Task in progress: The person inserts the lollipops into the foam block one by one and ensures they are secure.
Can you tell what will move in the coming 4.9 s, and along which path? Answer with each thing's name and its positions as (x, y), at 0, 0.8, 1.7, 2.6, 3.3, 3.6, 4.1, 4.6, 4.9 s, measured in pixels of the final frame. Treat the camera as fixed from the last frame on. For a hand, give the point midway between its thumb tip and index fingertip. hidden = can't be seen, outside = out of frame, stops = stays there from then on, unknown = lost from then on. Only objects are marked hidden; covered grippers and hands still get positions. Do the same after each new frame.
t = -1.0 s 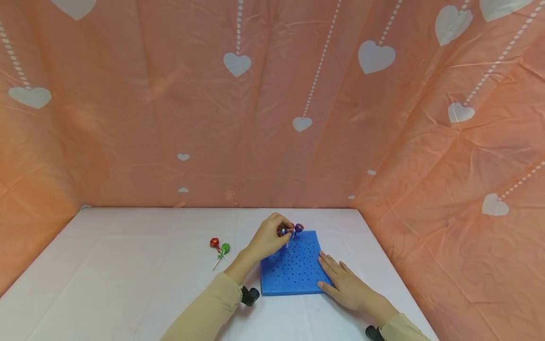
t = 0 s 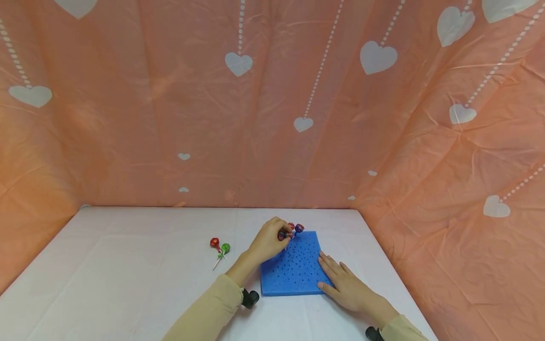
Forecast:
red-wrapped lollipop: (215, 245) (215, 245) (215, 245) (215, 245) (216, 244) (216, 242) (215, 242) (213, 237) (212, 233)
left hand: (288, 237) (288, 239) (256, 221) (208, 233) (213, 243) (214, 242) (213, 241) (210, 234) (211, 229)

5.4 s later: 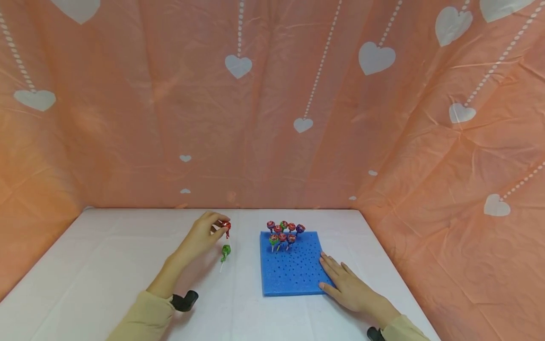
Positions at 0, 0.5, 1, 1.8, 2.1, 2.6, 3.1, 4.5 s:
red-wrapped lollipop: (227, 229) (246, 229) (269, 230) (297, 233) (300, 235) (300, 237) (299, 238) (299, 242)
left hand: (225, 226) (245, 226) (267, 228) (297, 232) (300, 235) (299, 237) (298, 240) (294, 234)

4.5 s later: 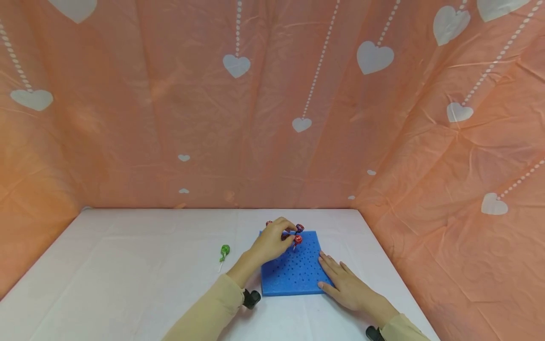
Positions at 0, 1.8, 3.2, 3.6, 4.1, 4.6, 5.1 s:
green-wrapped lollipop: (225, 252) (225, 251) (226, 248) (229, 245) (240, 243) (258, 242) (281, 242)
left hand: (293, 234) (224, 244) (226, 244) (228, 242) (239, 240) (257, 240) (280, 238)

